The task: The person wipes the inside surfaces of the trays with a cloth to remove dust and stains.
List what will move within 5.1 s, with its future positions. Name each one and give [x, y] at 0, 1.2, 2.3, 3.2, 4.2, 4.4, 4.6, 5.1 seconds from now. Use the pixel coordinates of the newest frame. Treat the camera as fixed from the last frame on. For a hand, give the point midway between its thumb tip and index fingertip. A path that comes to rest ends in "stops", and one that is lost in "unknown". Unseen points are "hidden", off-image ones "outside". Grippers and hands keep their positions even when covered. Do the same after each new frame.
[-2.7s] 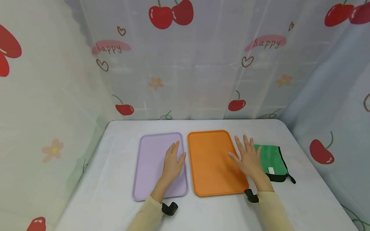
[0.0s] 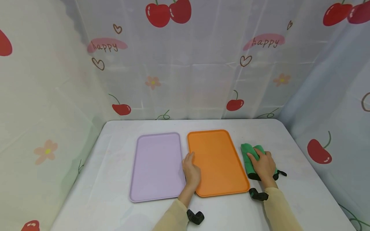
orange tray: [217, 162] [217, 160] [218, 159] [208, 149] [205, 149] [207, 150] stops
green cloth with black trim: [258, 161] [259, 161] [258, 160] [259, 160] [247, 128] [240, 127] [237, 128] [236, 127]
left hand: [194, 159] [196, 151] [195, 148] [179, 139] [177, 138] [179, 138] [181, 139] [182, 139]
right hand: [254, 151] [254, 151] [254, 151] [256, 151] [246, 115] [239, 114] [236, 114] [236, 111]

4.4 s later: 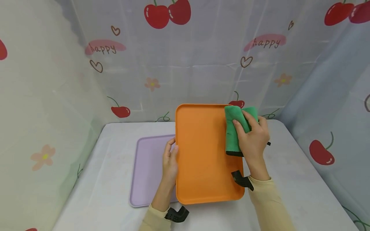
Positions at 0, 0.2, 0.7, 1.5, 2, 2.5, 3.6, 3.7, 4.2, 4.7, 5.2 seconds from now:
green cloth with black trim: [243, 131] [239, 131] [239, 130] [225, 128] [211, 129] [197, 133] [207, 133] [212, 132] [228, 132] [227, 135] [216, 137]
right hand: [241, 116] [237, 116] [237, 114] [223, 113] [207, 113] [190, 119] [199, 121] [205, 119] [223, 118] [226, 120] [213, 122]

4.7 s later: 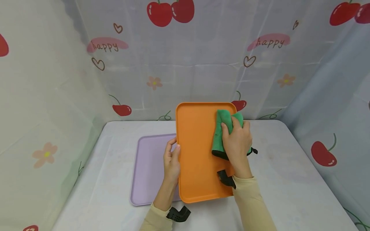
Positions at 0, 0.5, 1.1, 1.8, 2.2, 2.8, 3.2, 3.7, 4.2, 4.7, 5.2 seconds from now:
green cloth with black trim: [230, 135] [218, 137] [199, 141] [196, 144] [204, 143] [228, 141] [227, 142] [219, 144] [203, 147] [194, 151] [194, 150]
right hand: [228, 120] [215, 122] [192, 127] [188, 131] [196, 130] [223, 126] [224, 126] [215, 128] [196, 132] [186, 137] [186, 137]

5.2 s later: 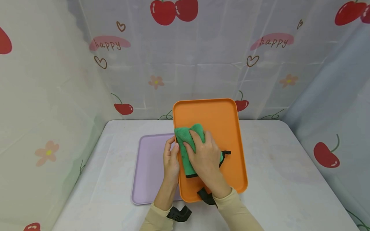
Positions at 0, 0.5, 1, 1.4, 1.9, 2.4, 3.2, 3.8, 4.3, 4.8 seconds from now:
orange tray: [209, 149] [208, 149] [205, 148] [206, 148] [207, 148] [207, 148] [207, 149] [205, 147] stops
green cloth with black trim: [197, 150] [210, 148] [230, 146] [228, 147] [219, 149] [203, 153] [195, 157] [210, 155] [228, 153] [225, 155]
right hand: [189, 136] [203, 134] [226, 130] [225, 131] [215, 133] [196, 138] [186, 143] [202, 141] [222, 138] [223, 139]

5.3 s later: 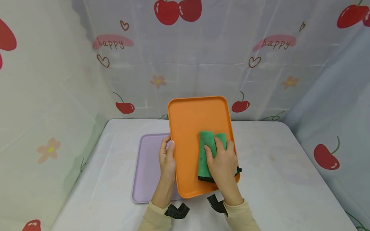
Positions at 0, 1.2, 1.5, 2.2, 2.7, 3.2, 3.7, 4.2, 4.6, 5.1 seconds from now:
green cloth with black trim: [216, 157] [194, 164] [195, 164] [217, 157] [226, 157] [223, 158] [211, 162] [197, 168] [194, 172] [200, 170]
right hand: [211, 142] [185, 152] [186, 151] [211, 143] [221, 141] [220, 142] [205, 147] [189, 155] [185, 159] [192, 158]

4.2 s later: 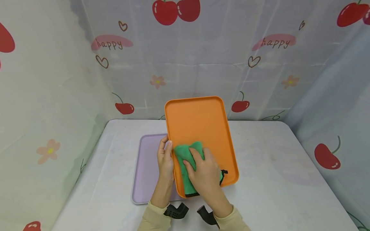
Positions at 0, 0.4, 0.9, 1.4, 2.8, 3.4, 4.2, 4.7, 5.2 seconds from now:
green cloth with black trim: [196, 169] [194, 173] [199, 171] [220, 165] [207, 172] [195, 179] [206, 174] [227, 167] [226, 170]
right hand: [188, 155] [184, 159] [191, 158] [213, 151] [200, 157] [184, 165] [197, 161] [221, 152] [223, 153]

